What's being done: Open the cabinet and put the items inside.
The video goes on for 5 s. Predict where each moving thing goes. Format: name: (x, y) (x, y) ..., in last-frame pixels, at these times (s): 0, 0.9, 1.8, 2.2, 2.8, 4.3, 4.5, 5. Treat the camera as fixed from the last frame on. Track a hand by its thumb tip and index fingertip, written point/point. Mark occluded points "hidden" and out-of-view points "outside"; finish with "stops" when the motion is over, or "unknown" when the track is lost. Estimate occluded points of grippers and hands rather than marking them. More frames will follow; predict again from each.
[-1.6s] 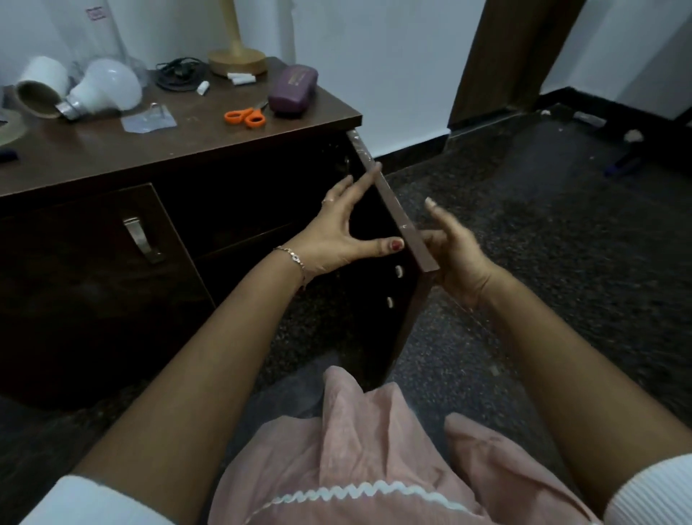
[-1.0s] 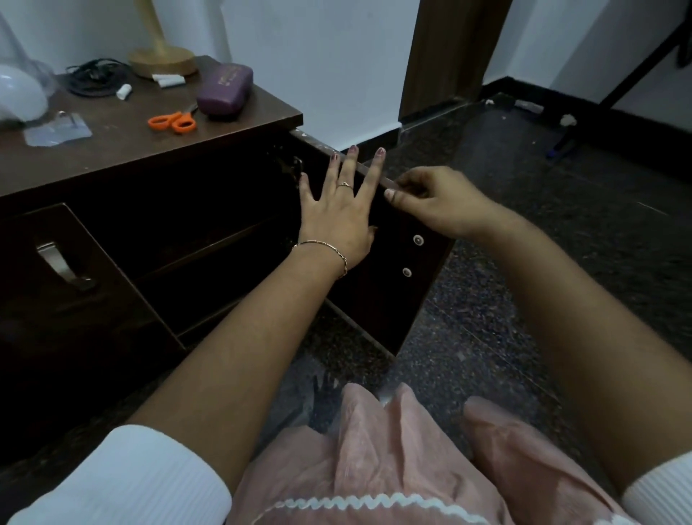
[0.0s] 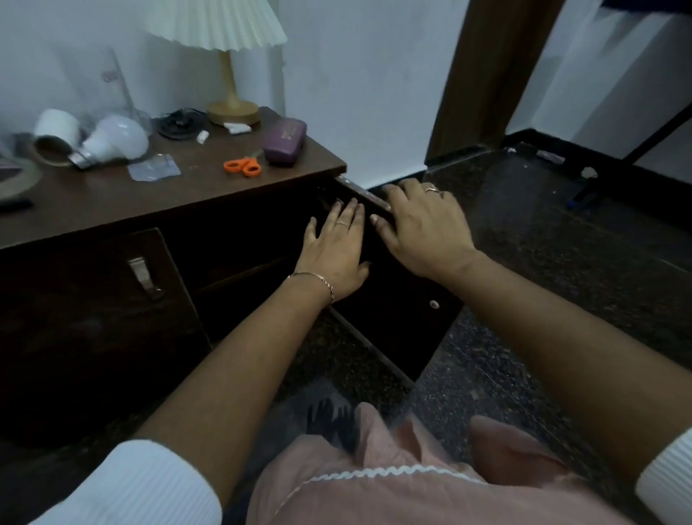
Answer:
dark wooden cabinet door: (391, 294) (280, 348) stops
dark wooden cabinet door: (92, 330) (85, 351) (42, 441) outside outside outside stops
black pen: (13, 206) (13, 206) (13, 206) (13, 206) (13, 206) (12, 233) outside (28, 256)
roll of clear tape: (11, 179) (11, 179) (11, 179) (11, 179) (11, 179) (11, 179) (16, 188) outside
left hand: (368, 259)/(359, 199) (63, 312)/(25, 260) outside outside outside outside outside outside
right hand: (376, 215)/(390, 191) (181, 272)/(155, 262) outside/(29, 423) outside outside (34, 189)/(16, 170) (14, 194)/(22, 174) outside/(5, 183)

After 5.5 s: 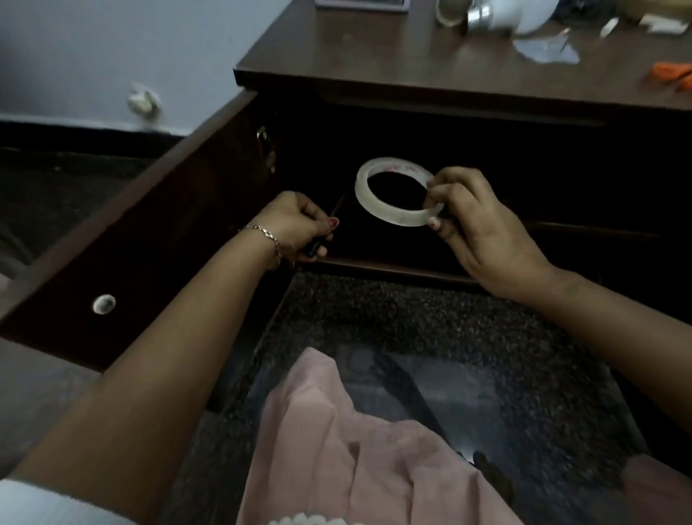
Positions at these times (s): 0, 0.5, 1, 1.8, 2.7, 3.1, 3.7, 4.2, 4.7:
roll of clear tape: (398, 192) (398, 169) (391, 153) (384, 148) stops
small clear plastic packet: (546, 49) (546, 49) (546, 49) (546, 49) (546, 49) (546, 49) (546, 49) (562, 53) (558, 70)
left hand: (335, 220)/(329, 222) (338, 171)/(341, 166) (334, 147)/(314, 138) (330, 142)/(317, 140) (323, 155)/(315, 153) (430, 121)/(429, 129) (530, 50)/(528, 21) (589, 47)/(564, 45) (582, 67)/(564, 61)
right hand: (432, 216)/(428, 196) (416, 181)/(422, 166) (404, 163)/(410, 149) (392, 162)/(411, 142) (405, 172)/(424, 143) (457, 161)/(454, 137) (669, 59)/outside (652, 66)/(667, 60) (637, 77)/(666, 47)

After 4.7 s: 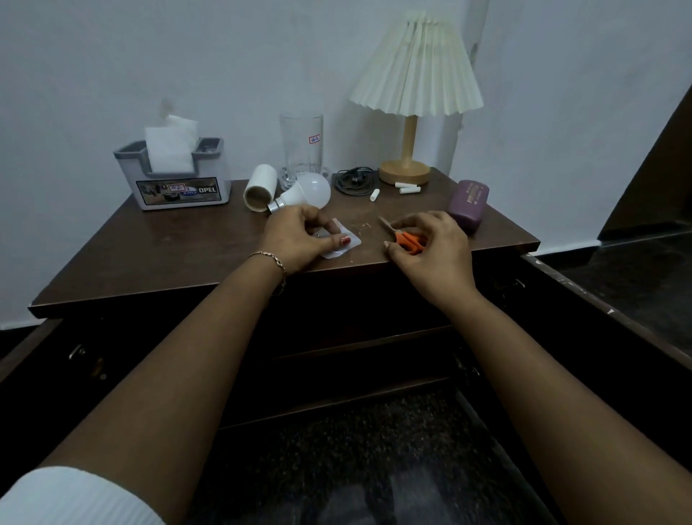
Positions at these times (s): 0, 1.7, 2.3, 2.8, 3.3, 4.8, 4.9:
small clear plastic packet: (339, 240) hidden (310, 294) stops
orange-handled scissors: (407, 238) hidden hidden hidden hidden (354, 293) (354, 293)
purple glasses case: (467, 203) (467, 203) (467, 203) (467, 203) (467, 203) (447, 193) (445, 205)
right hand: (386, 242)/(395, 221) (348, 302)/(354, 304) (342, 297)/(347, 288) (335, 292)/(342, 279) (403, 293)/(402, 279) (440, 220)/(464, 176) (436, 235)/(461, 184)

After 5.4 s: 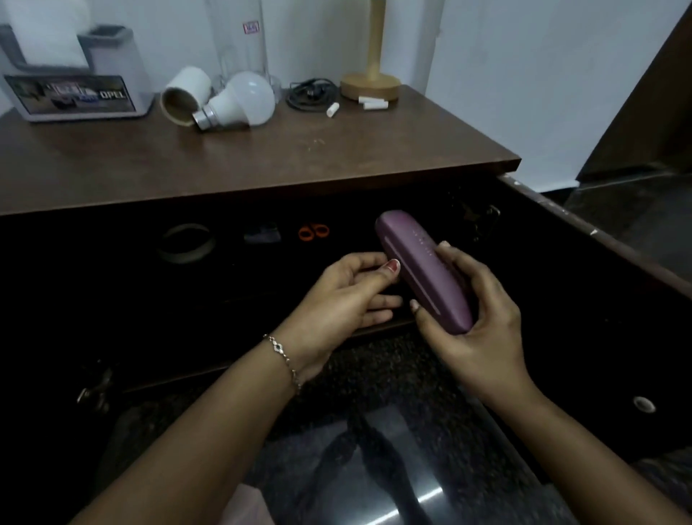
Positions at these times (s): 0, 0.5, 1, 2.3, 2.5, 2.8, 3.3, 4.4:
purple glasses case: (424, 271) (375, 257) (368, 229) (373, 229) stops
white chalk piece: (332, 109) (332, 109) (332, 109) (332, 109) (332, 109) (332, 109) (337, 110) (350, 115)
white chalk piece: (375, 106) (375, 106) (375, 106) (375, 106) (375, 106) (375, 106) (374, 112) (414, 100)
left hand: (395, 266)/(395, 259) (377, 264)/(374, 256) (361, 240)/(359, 221) (385, 106)/(376, 142) (346, 119)/(339, 113) (330, 108)/(324, 79) (337, 105)/(333, 102) (354, 110)/(347, 112)
right hand: (416, 305)/(443, 247) (378, 289)/(390, 249) (363, 238)/(378, 216) (404, 137)/(403, 111) (373, 122)/(381, 94) (359, 117)/(381, 87) (367, 107)/(385, 107) (402, 87)/(418, 90)

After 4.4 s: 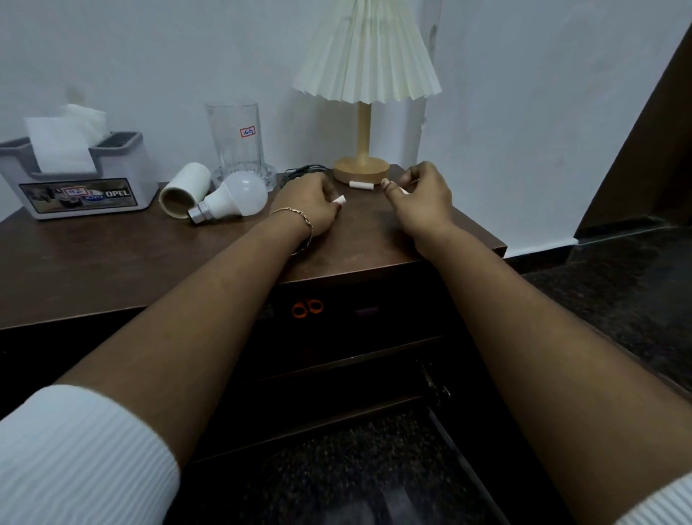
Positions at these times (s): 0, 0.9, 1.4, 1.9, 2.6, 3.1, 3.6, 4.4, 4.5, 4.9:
white chalk piece: (339, 201) (373, 339) (389, 316) (398, 310) stops
white chalk piece: (399, 188) (421, 332) (412, 316) stops
coiled black cable: (303, 173) (303, 173) (303, 173) (303, 173) (303, 173) (303, 173) (303, 173) (319, 169) (322, 170) (327, 172)
left hand: (343, 198)/(336, 199) (370, 351)/(365, 345) (392, 314)/(383, 309) (400, 313)/(394, 307) (405, 315)/(396, 298) (313, 219)/(306, 216) (329, 222)/(317, 211) (319, 184)/(314, 175) (321, 179)/(318, 180) (322, 184)/(321, 187)
right hand: (387, 179)/(402, 182) (425, 346)/(429, 339) (414, 322)/(419, 326) (415, 321)/(421, 319) (429, 316)/(427, 303) (368, 196)/(372, 175) (333, 197)/(356, 170) (339, 193)/(356, 183) (342, 190)/(357, 185) (367, 185)/(362, 180)

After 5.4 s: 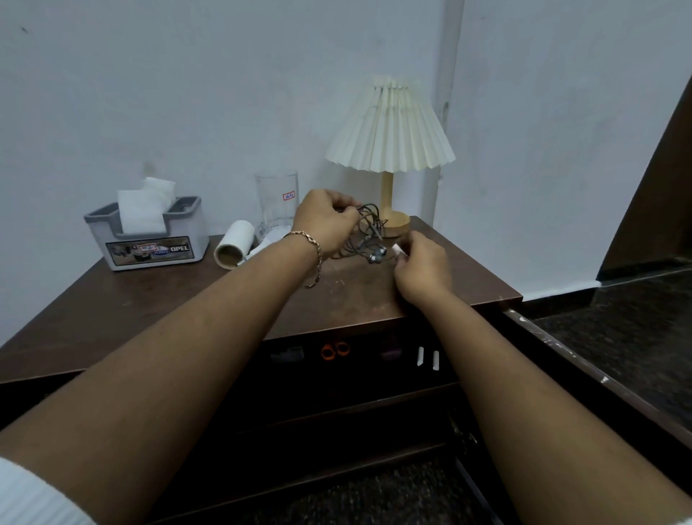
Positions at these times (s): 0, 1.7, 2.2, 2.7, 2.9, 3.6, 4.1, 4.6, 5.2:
white chalk piece: (398, 250) (302, 506) (282, 483) (266, 460) (252, 459) stops
coiled black cable: (364, 233) (224, 479) hidden hidden hidden hidden hidden hidden hidden
left hand: (351, 210)/(365, 210) (189, 498)/(200, 479) unknown
right hand: (403, 251)/(399, 248) (307, 523)/(307, 514) (282, 493)/(288, 489) (265, 454)/(275, 461) (256, 455)/(265, 457) (279, 442)/(282, 437) (268, 466)/(270, 474) (256, 380)/(269, 380) (259, 284)/(299, 219)

